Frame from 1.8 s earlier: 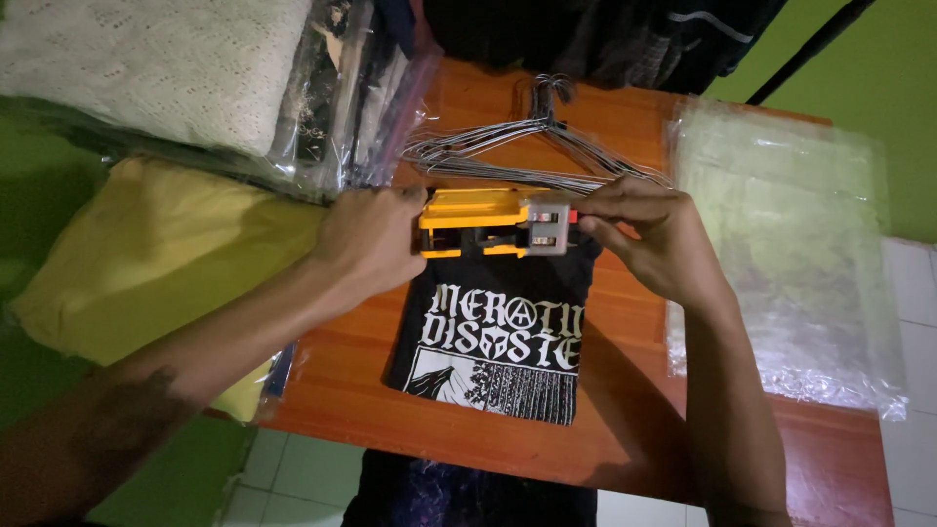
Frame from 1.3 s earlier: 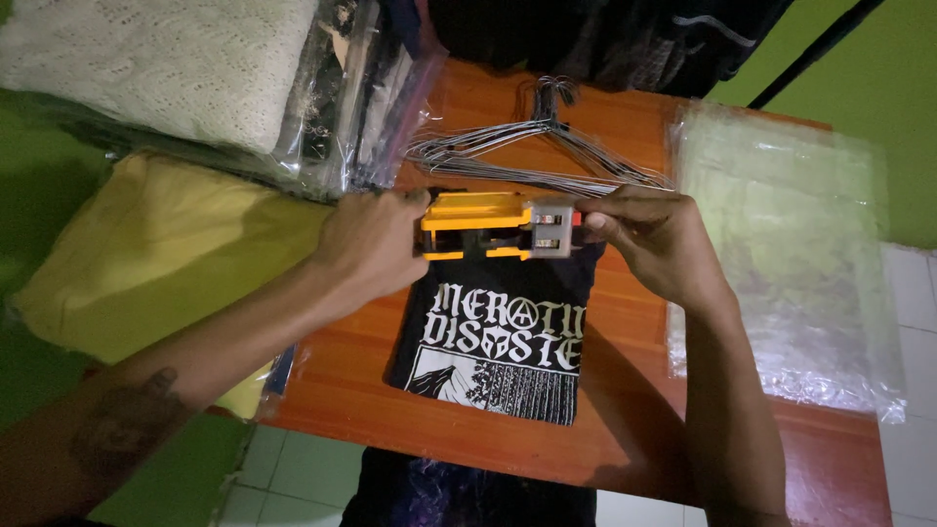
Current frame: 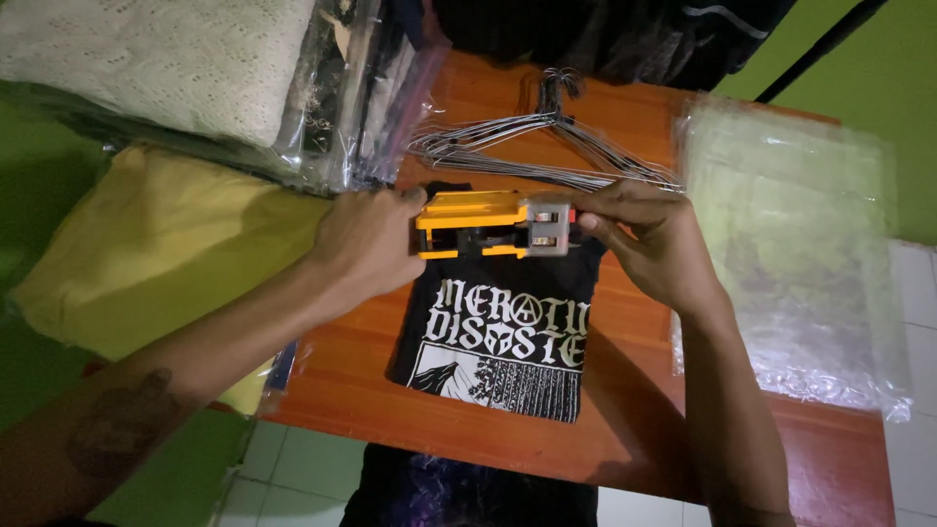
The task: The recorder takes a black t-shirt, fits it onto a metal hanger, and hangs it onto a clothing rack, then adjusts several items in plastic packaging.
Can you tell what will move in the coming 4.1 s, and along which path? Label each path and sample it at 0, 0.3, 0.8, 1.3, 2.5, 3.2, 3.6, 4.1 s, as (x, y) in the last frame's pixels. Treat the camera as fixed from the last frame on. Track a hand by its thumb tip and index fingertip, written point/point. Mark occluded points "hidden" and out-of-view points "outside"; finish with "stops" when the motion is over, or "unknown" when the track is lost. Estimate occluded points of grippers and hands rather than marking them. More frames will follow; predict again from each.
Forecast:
yellow price label gun: (482, 224) (481, 225) (483, 224) (481, 226) (494, 214) (577, 228) (795, 323) (842, 456)
left hand: (393, 247)/(415, 193) (390, 247)/(416, 196) (392, 247)/(415, 195) (391, 238)/(412, 198) (431, 230)/(428, 236) (466, 221)/(481, 187) (670, 306)/(651, 278) (750, 416)/(730, 388)
right hand: (584, 224)/(575, 198) (581, 224)/(573, 199) (579, 224)/(572, 199) (576, 224)/(573, 209) (602, 249)/(589, 219) (627, 260)/(637, 186) (837, 312)/(837, 301) (876, 390)/(920, 344)

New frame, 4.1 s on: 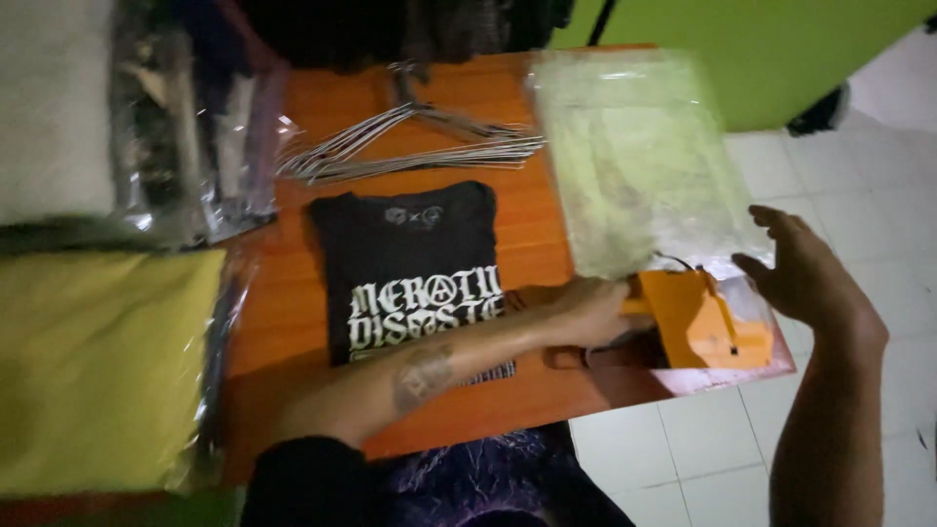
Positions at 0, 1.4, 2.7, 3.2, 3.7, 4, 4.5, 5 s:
yellow price label gun: (695, 319) (644, 309) stops
black printed t-shirt: (416, 290) (429, 294) (414, 272) (420, 206) (399, 264) (450, 214) (454, 298) (446, 304)
left hand: (653, 319)/(634, 302) (353, 225)/(355, 200) (356, 190)/(355, 154) (298, 190)/(293, 147) (214, 202)/(255, 152) outside (372, 146)/(380, 127) (342, 144)/(342, 137)
right hand: (739, 261)/(757, 211) (513, 198)/(492, 172) (526, 154)/(523, 139) (564, 132)/(539, 103) (593, 168)/(573, 125) outside (525, 166)/(523, 133) (545, 126)/(551, 129)

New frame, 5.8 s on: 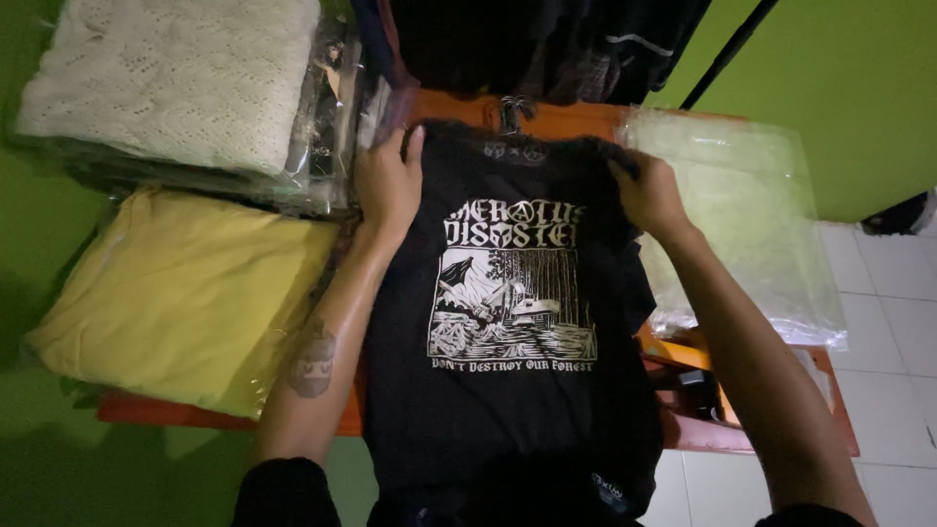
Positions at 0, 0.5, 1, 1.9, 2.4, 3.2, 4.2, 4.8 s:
black printed t-shirt: (511, 322) (514, 313) (515, 316) (516, 318) (516, 318) (517, 322) (517, 341) (516, 347)
left hand: (422, 130)/(411, 142) (451, 113)/(421, 124) (449, 120)/(420, 136) (447, 132)/(422, 157) (448, 141)/(424, 162) (458, 156)/(441, 171) (449, 235)/(449, 231) (434, 263)/(450, 258)
right hand: (614, 166)/(613, 159) (626, 159)/(641, 152) (615, 219)/(622, 149) (610, 202)/(624, 161) (629, 181)/(629, 170) (631, 197)/(632, 198) (621, 246)/(610, 242) (570, 261)/(566, 249)

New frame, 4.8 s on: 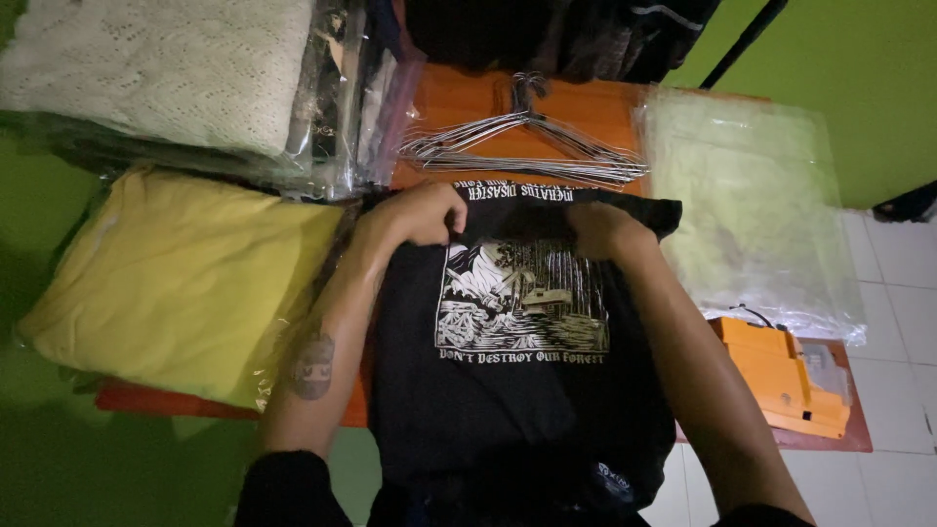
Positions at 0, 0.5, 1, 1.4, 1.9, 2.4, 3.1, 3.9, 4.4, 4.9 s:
black printed t-shirt: (521, 329) (533, 344) (527, 342) (526, 341) (551, 328) (541, 328) stops
left hand: (441, 241)/(457, 236) (551, 406)/(602, 359) (509, 195)/(536, 135) (550, 207)/(571, 188) (502, 180)/(484, 191) (462, 168)/(453, 143) (468, 156)/(464, 159) (471, 151)/(463, 159) (472, 145)/(463, 152) (451, 219)/(433, 205)
right hand: (580, 243)/(576, 231) (613, 203)/(603, 185) (605, 239)/(610, 168) (617, 259)/(610, 195) (656, 211)/(639, 201) (638, 224)/(632, 220) (652, 194)/(652, 197) (657, 193)/(665, 194) (667, 188)/(665, 192) (676, 236)/(676, 214)

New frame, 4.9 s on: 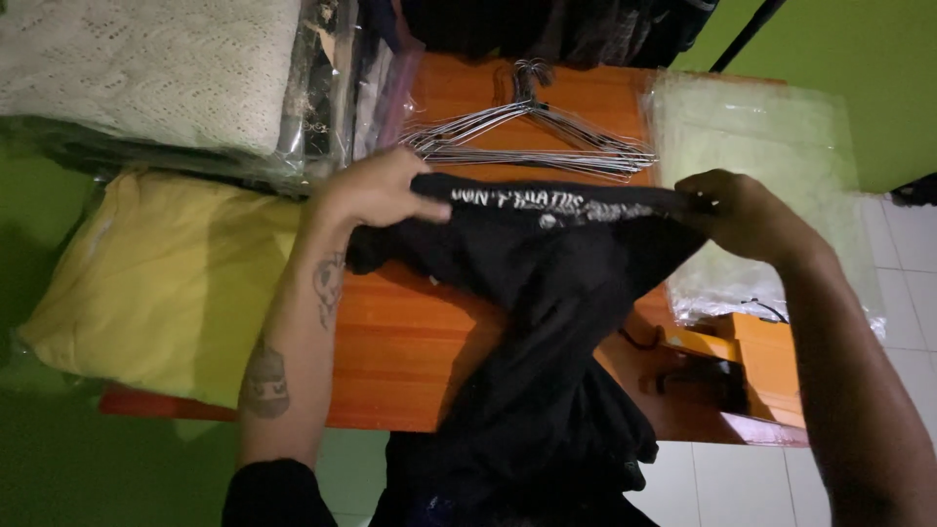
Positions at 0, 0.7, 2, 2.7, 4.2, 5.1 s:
black printed t-shirt: (545, 322) (547, 230) (549, 289) (544, 310) (493, 295) (551, 274)
left hand: (446, 215)/(428, 200) (469, 49)/(442, 9) (427, 98)/(414, 96) (525, 153)/(508, 161) (397, 166)/(411, 142) (290, 222)/(365, 181)
right hand: (680, 222)/(679, 199) (801, 110)/(779, 111) (686, 206)/(663, 176) (649, 231)/(629, 168) (627, 212)/(614, 190) outside

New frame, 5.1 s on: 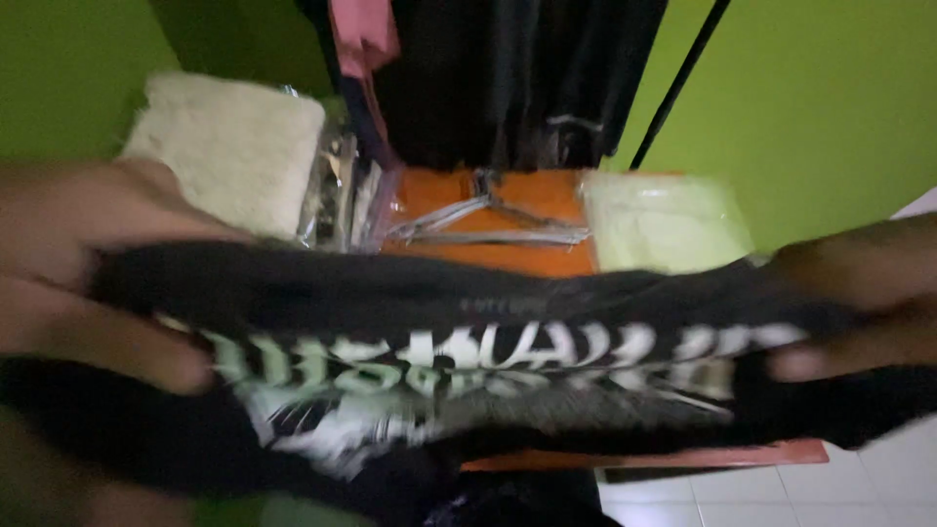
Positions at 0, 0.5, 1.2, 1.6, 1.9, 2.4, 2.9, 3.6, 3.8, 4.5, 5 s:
black printed t-shirt: (476, 373) (484, 381) (502, 406) (507, 405) (520, 405) stops
metal wire hanger: hidden hidden hidden hidden hidden hidden hidden (502, 228) (503, 226) (532, 210) (554, 201)
left hand: (243, 359)/(306, 319) (445, 260)/(429, 252) (445, 273)/(433, 257) (456, 239)/(451, 236) (463, 218)/(463, 218) (457, 230)/(462, 236) (459, 231)/(470, 224) (467, 232)/(470, 223) (464, 231)/(468, 231) (434, 240)/(450, 230) (468, 213)/(469, 214)
right hand: (806, 308)/(795, 282) (554, 255)/(553, 242) (544, 258)/(557, 244) (556, 257)/(567, 247) (551, 265)/(571, 247) (556, 228)/(551, 223) (543, 228)/(541, 224) (548, 220)/(542, 215) (544, 230)/(545, 215) (587, 199)/(574, 194) (606, 191)/(596, 186)

